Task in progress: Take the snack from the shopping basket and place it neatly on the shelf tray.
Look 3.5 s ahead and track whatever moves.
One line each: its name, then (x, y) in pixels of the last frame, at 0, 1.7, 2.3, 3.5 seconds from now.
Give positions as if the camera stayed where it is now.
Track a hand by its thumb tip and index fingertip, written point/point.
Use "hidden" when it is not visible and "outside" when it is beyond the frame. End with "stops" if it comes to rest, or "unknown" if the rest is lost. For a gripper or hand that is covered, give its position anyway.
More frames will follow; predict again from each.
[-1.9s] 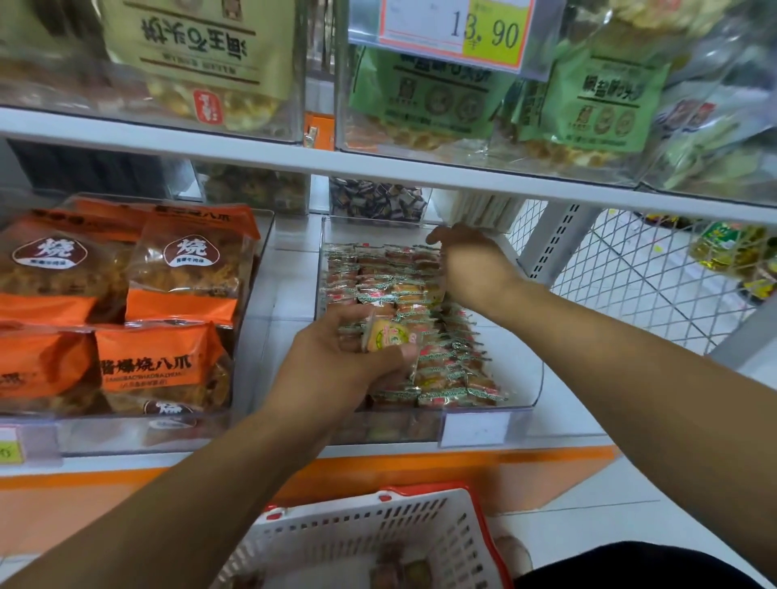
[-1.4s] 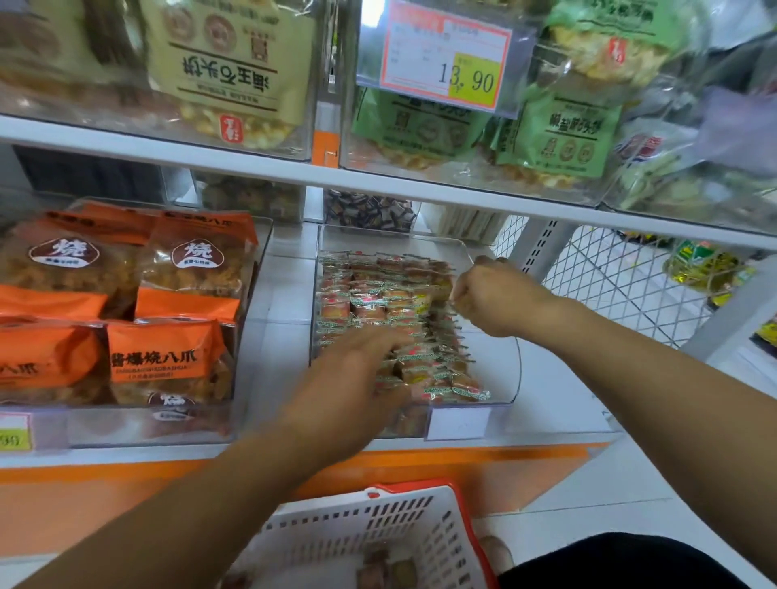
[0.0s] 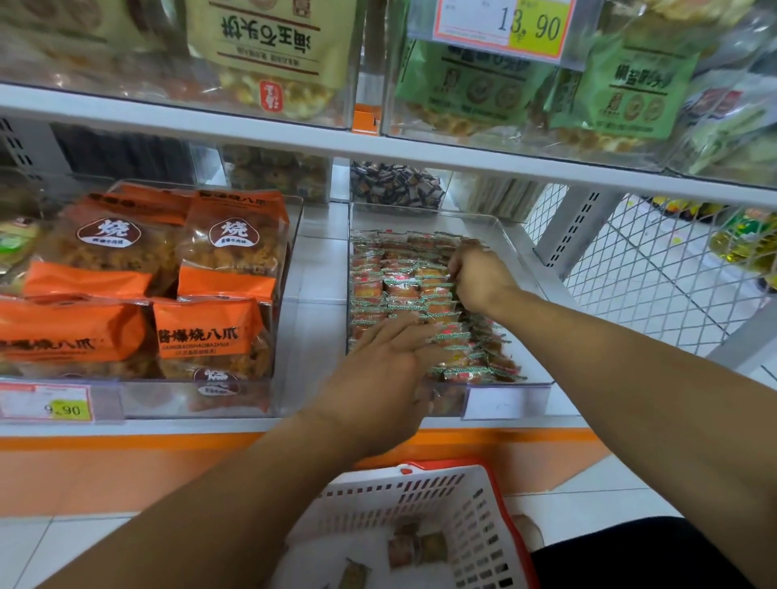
bunch of small wrapped snacks: hidden outside outside (388, 446)
left hand: (436, 391)/(460, 342) outside outside (426, 446)/(392, 451)
right hand: (471, 281)/(453, 279) outside outside (460, 446)/(422, 379)

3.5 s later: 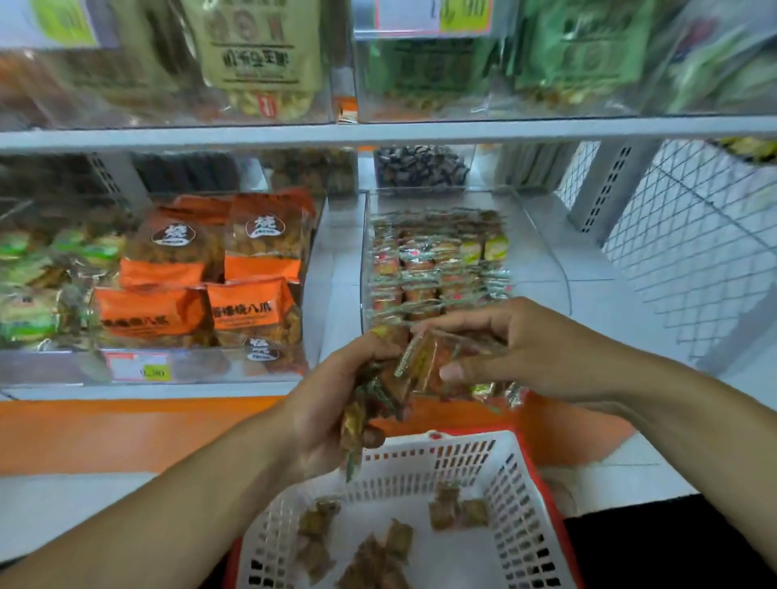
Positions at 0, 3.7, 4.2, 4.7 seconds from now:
bunch of small wrapped snacks: (386, 383) (429, 358) stops
left hand: (423, 386)/(392, 387) (454, 304)/(429, 299) (449, 323)/(454, 331) (460, 312)/(438, 308)
right hand: (443, 378)/(414, 327) (496, 253)/(485, 251) (531, 321)/(533, 315) (524, 242)/(507, 234)

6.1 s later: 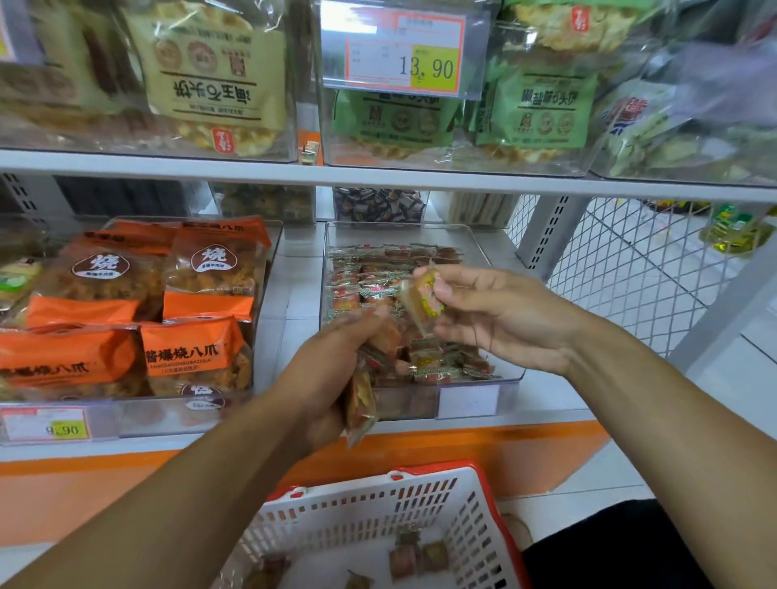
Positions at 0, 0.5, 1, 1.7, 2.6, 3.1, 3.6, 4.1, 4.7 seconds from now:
bunch of small wrapped snacks: (369, 376) (363, 389) (367, 399) (344, 360) (407, 356) hidden hidden hidden hidden
left hand: (392, 312)/(406, 318) (356, 306)/(404, 336) (364, 315)/(397, 347) (295, 288)/(345, 302) (404, 293)/(446, 326) (430, 376)/(425, 356) (418, 384)/(413, 370) outside outside
right hand: (435, 292)/(408, 282) (400, 365)/(391, 340) (440, 326)/(444, 284) (316, 403)/(355, 356) (413, 382)/(406, 335) (470, 305)/(471, 279) (472, 288)/(459, 269) outside outside

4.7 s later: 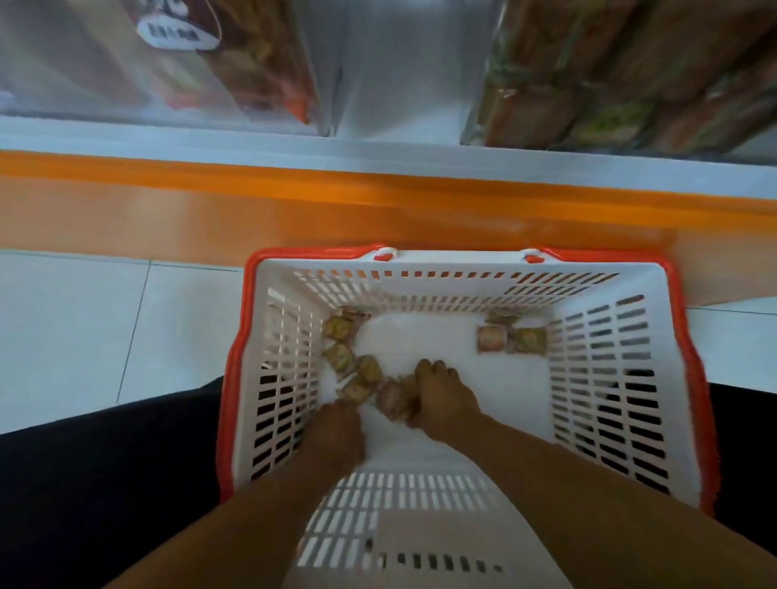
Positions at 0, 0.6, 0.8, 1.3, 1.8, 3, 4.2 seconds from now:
bunch of small wrapped snacks: (386, 393) (395, 391) (400, 401) (409, 412) hidden hidden hidden
left hand: (354, 429)/(348, 433) (372, 394)/(393, 350) (381, 407)/(394, 370) (406, 407)/(426, 412) (521, 259)/(539, 298) unknown
right hand: (409, 422)/(422, 375) (403, 413)/(414, 393) (394, 400)/(409, 381) (399, 425)/(393, 412) (472, 399)/(456, 340) unknown

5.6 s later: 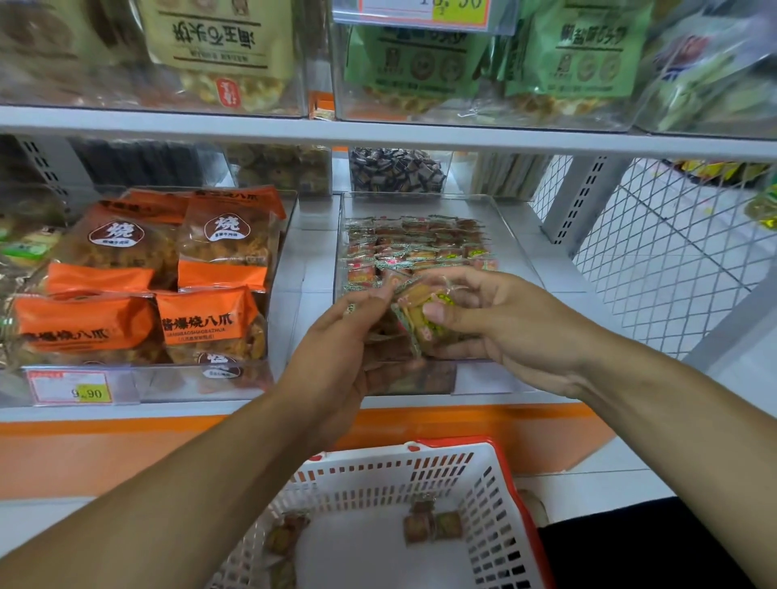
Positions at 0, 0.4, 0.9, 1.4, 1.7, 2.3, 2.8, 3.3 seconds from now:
bunch of small wrapped snacks: (403, 318) (401, 338) (401, 310) (405, 326) (402, 328) (406, 328) (509, 283) (480, 316)
left hand: (390, 291)/(405, 301) (410, 303)/(403, 304) (403, 296)/(405, 300) (402, 315)/(405, 318) (399, 311)/(410, 311) (385, 281)/(399, 244) (455, 405)/(456, 315) (439, 413)/(449, 326)
right hand: (425, 315)/(411, 284) (416, 370)/(404, 286) (507, 307)/(514, 268) (505, 291)/(486, 257) (410, 291)/(410, 276) (410, 327)/(386, 321) (505, 301)/(505, 272) (483, 340)/(476, 302)

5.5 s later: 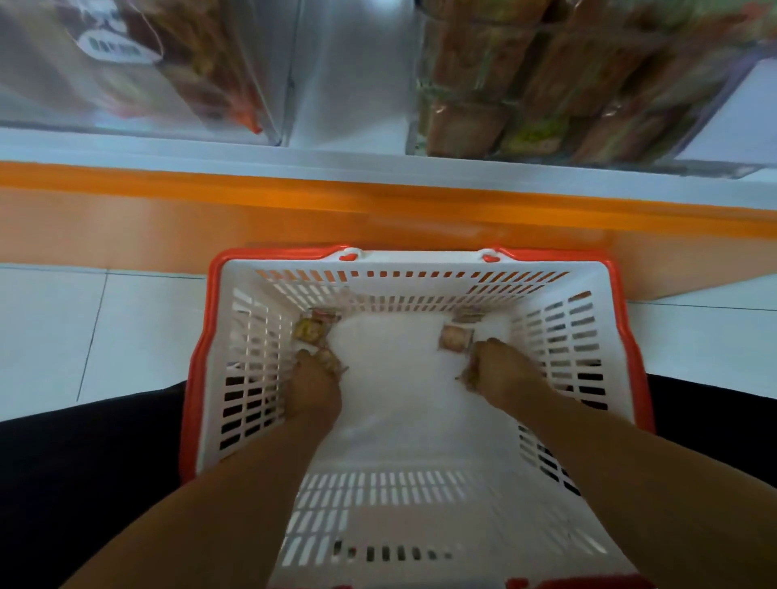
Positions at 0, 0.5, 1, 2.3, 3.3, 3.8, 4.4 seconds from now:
bunch of small wrapped snacks: (319, 346) (336, 346) (335, 330) (390, 327) (432, 353) hidden hidden
small cluster of orange and green wrapped snacks: (465, 355) (454, 353) (477, 330) hidden hidden hidden hidden
left hand: (339, 368)/(310, 355) (349, 354)/(322, 333) (361, 338)/(316, 315) (381, 328)/(393, 314) (425, 310)/(436, 319) (685, 56)/(693, 132) unknown
right hand: (465, 375)/(473, 365) (451, 365)/(465, 336) (496, 316)/(483, 317) (396, 323)/(398, 309) (426, 357)/(419, 326) unknown

